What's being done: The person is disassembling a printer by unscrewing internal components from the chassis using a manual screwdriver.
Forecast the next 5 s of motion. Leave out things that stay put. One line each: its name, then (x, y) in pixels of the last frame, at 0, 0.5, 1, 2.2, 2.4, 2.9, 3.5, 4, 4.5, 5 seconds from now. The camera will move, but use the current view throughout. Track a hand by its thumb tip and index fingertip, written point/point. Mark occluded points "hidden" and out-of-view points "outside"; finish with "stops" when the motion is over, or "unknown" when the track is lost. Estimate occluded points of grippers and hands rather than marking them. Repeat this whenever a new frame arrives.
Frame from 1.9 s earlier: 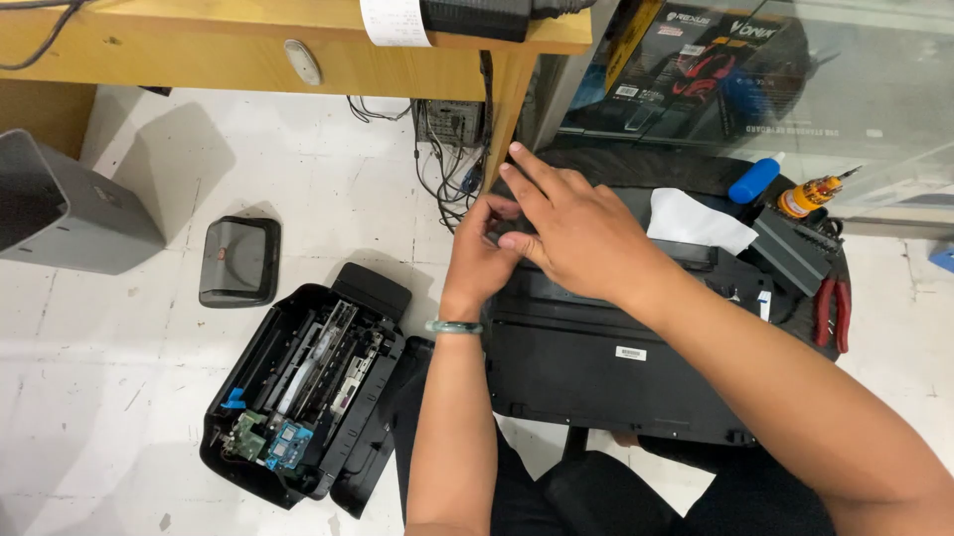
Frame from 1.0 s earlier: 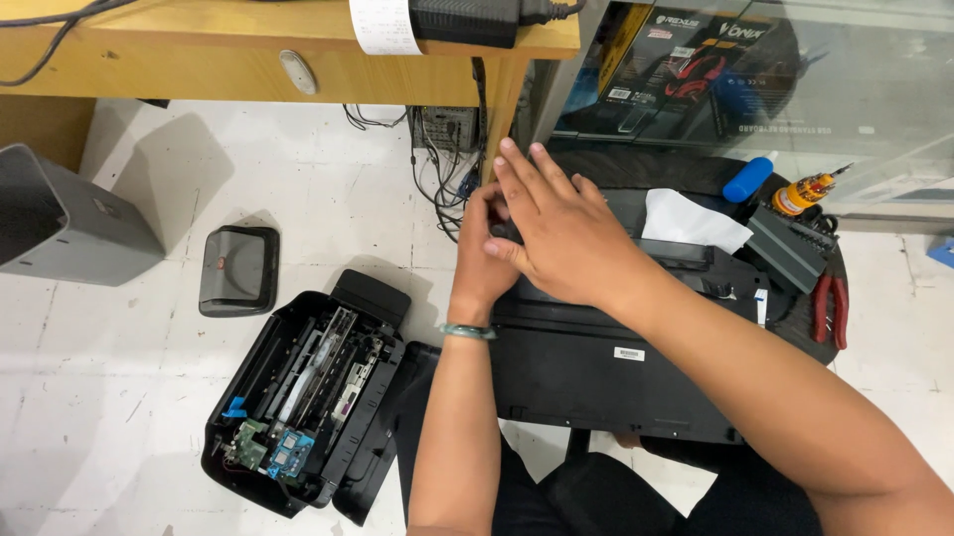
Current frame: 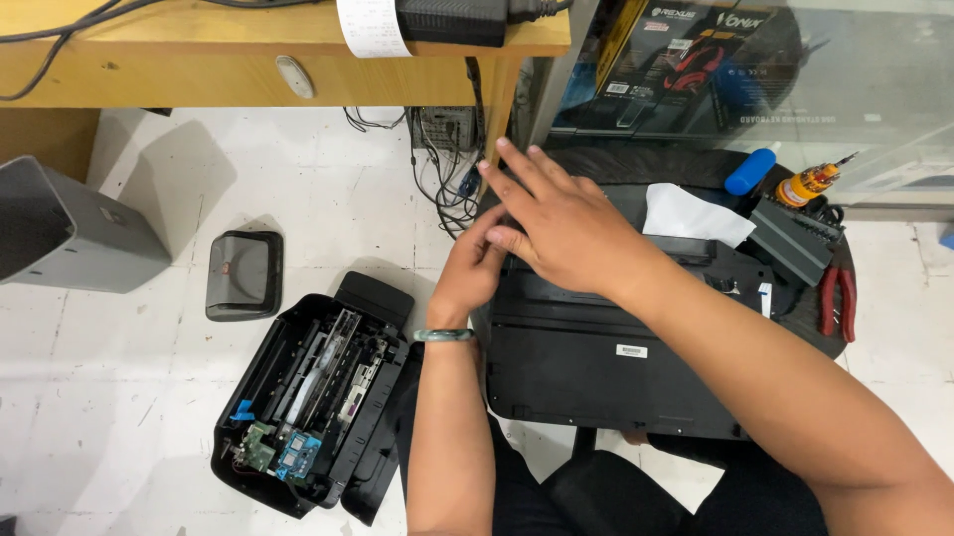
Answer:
black-handled screwdriver: hidden hidden hidden hidden (523, 230) (531, 230) (548, 221) (563, 209) (738, 279) (676, 326)
small silver screw: hidden hidden hidden hidden hidden hidden hidden (509, 242) (595, 254) (652, 285)
left hand: (507, 232)/(523, 199) (522, 240)/(526, 192) (531, 247)/(516, 189) (536, 246)/(537, 236) (529, 248)/(524, 209) (484, 256)/(501, 234) (501, 262)/(504, 244) (506, 251)/(506, 242) (599, 261)/(603, 250) (651, 288)/(663, 281)
right hand: (488, 234)/(487, 170) (484, 236)/(481, 172) (490, 235)/(486, 170) (508, 227)/(523, 170) (527, 238)/(510, 187) (533, 226)/(524, 186) (554, 225)/(540, 177) (572, 216)/(567, 152) (753, 233)/(757, 235) (655, 289)/(661, 281)

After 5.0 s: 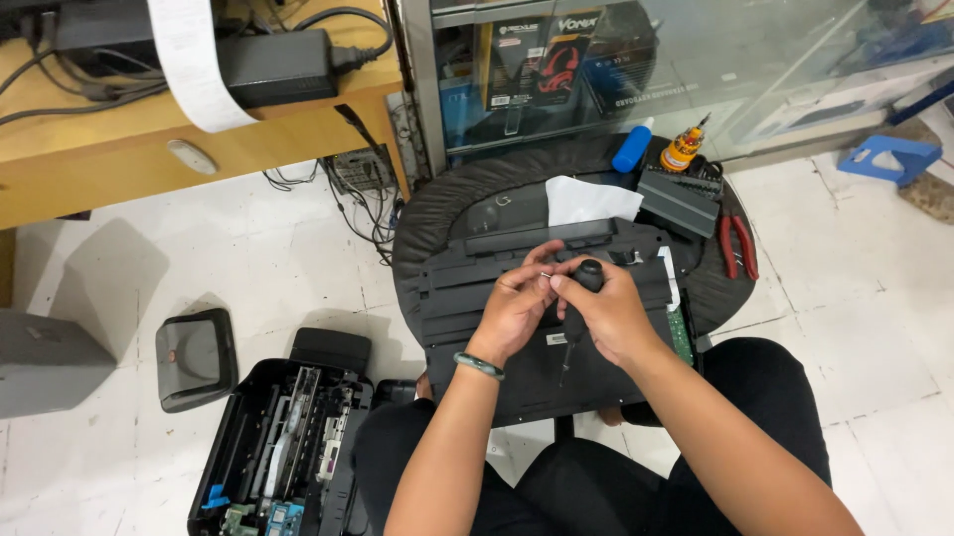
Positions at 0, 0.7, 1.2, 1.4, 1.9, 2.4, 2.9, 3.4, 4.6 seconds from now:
black-handled screwdriver: (577, 308) (762, 287) (742, 310) (743, 304) (763, 296) (799, 276) (735, 304) (703, 329) (709, 277)
flat black printer scanner unit: (555, 325) (555, 325) (555, 325) (555, 325) (555, 325) (555, 325) (559, 323) (556, 319) (566, 272)
left hand: (547, 279)/(556, 270) (424, 246)/(422, 227) (401, 240)/(394, 229) (402, 238)/(394, 229) (402, 248)/(394, 235) (395, 330)/(390, 313) (416, 349)/(413, 355) (413, 326)/(404, 339) (401, 315)/(418, 305)
right hand: (550, 278)/(554, 271) (773, 230)/(774, 238) (741, 269)/(743, 278) (742, 261)/(744, 270) (779, 247)/(778, 260) (825, 223)/(825, 239) (708, 267)/(703, 270) (675, 298)/(679, 290) (683, 248)/(682, 233)

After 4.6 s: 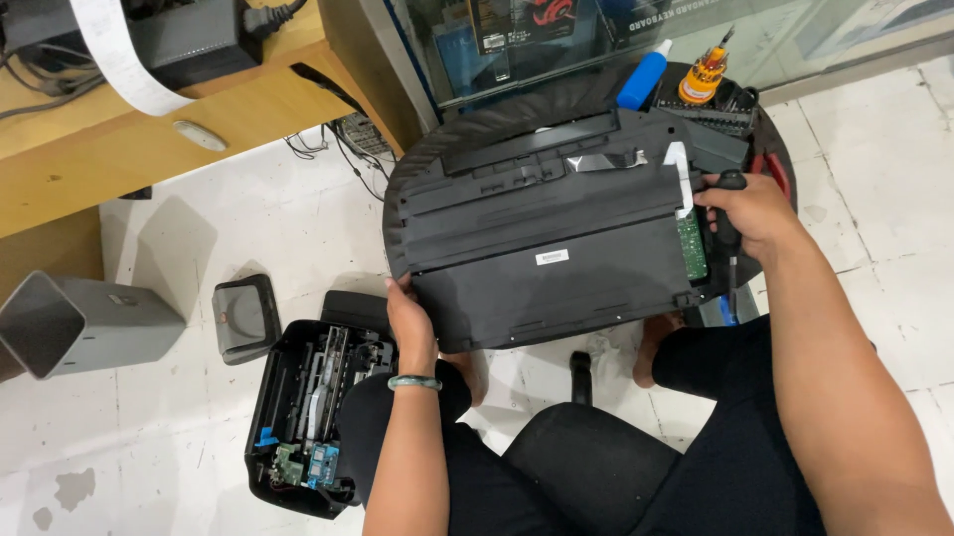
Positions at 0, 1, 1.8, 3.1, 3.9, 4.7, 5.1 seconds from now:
black-handled screwdriver: (729, 231) (548, 261) (440, 259) (361, 285) (377, 283) (394, 279) (378, 294)
flat black printer scanner unit: (547, 235) (538, 244) (523, 255) stops
left hand: (386, 284)/(410, 272) (402, 280)/(418, 267) (418, 279)/(421, 266) (416, 280)/(420, 269) (415, 282)/(419, 273) (403, 289)/(412, 276) (409, 286)/(417, 274)
right hand: (697, 199)/(699, 180) (603, 211)/(547, 229) (474, 219)/(435, 237) (352, 256)/(345, 278) (363, 266)/(378, 264) (431, 278)/(400, 274) (365, 284)/(343, 243)

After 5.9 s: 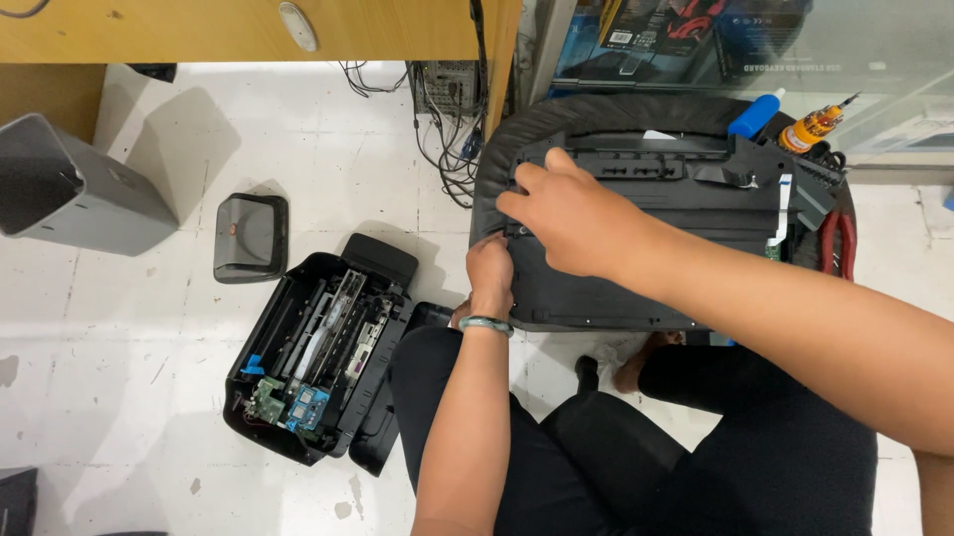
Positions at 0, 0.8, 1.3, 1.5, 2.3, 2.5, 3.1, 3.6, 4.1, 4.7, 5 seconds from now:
right hand: (542, 227)/(511, 206) (509, 202)/(496, 146) (511, 185)/(487, 141) (528, 239)/(486, 191) (520, 217)/(528, 150) (529, 192)/(515, 151) (525, 216)/(480, 159) (526, 213)/(491, 156) (522, 206)/(496, 163) (529, 215)/(500, 168) (551, 225)/(504, 184)

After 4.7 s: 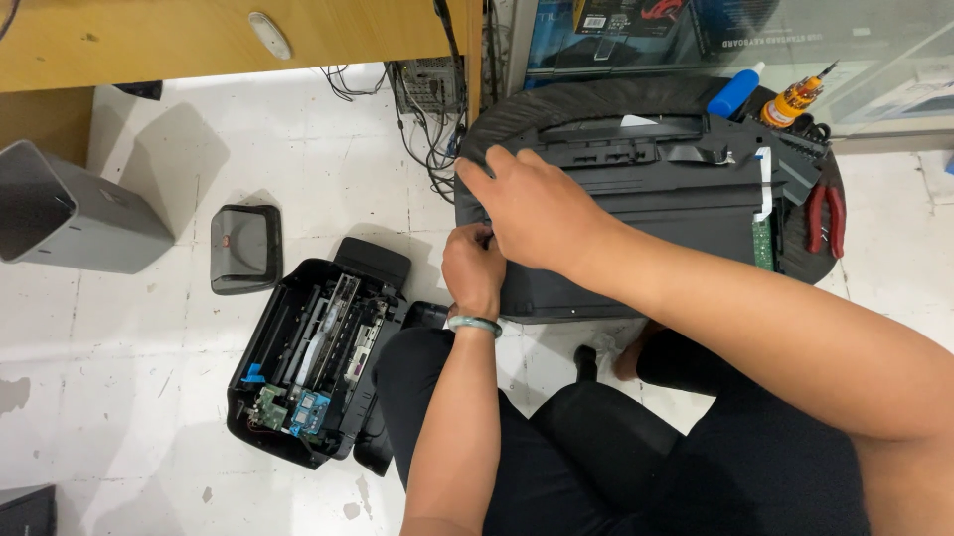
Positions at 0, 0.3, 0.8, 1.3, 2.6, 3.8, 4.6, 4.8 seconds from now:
black-handled screwdriver: hidden (502, 228) (512, 217) (646, 220) (826, 290) (693, 380) (826, 303) (822, 297)
left hand: (495, 239)/(490, 235) (494, 239)/(490, 233) (495, 238)/(492, 232) (495, 233)/(490, 237) (474, 234)/(471, 242) (671, 307)/(669, 307) (689, 392)/(691, 389) (677, 382)/(680, 380)
right hand: (497, 211)/(464, 166) (519, 219)/(469, 181) (540, 209)/(481, 176) (661, 236)/(652, 163) (885, 293)/(900, 260) (671, 313)/(665, 312) (851, 246)/(845, 251) (840, 240)/(835, 246)

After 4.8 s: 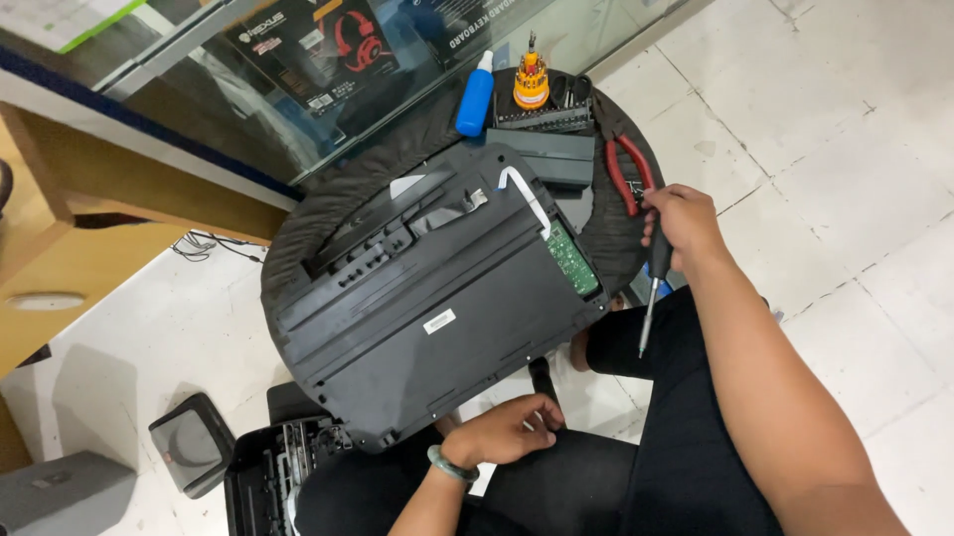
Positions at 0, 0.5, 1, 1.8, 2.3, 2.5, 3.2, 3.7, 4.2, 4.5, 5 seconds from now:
black-handled screwdriver: (659, 261) (664, 264) (663, 258) (707, 219) (659, 259) (635, 272) (462, 370) (356, 450) (325, 470) (317, 471) (262, 529)
left hand: (555, 436)/(562, 427) (547, 427)/(554, 414) (549, 426)/(554, 413) (541, 405)/(543, 405) (540, 390)/(532, 394) (531, 405)/(526, 400) (374, 416)/(373, 406) (371, 431)/(370, 411) (362, 440)/(360, 421) (368, 434)/(366, 418) (361, 440)/(361, 425)
right hand: (646, 195)/(643, 204) (643, 199)/(637, 203) (643, 188)/(642, 192) (759, 149)/(735, 153) (726, 193)/(700, 184) (708, 198)/(676, 192) (498, 299)/(472, 311) (367, 401)/(348, 414) (321, 432)/(313, 448) (307, 433)/(301, 449) (229, 522)/(244, 530)

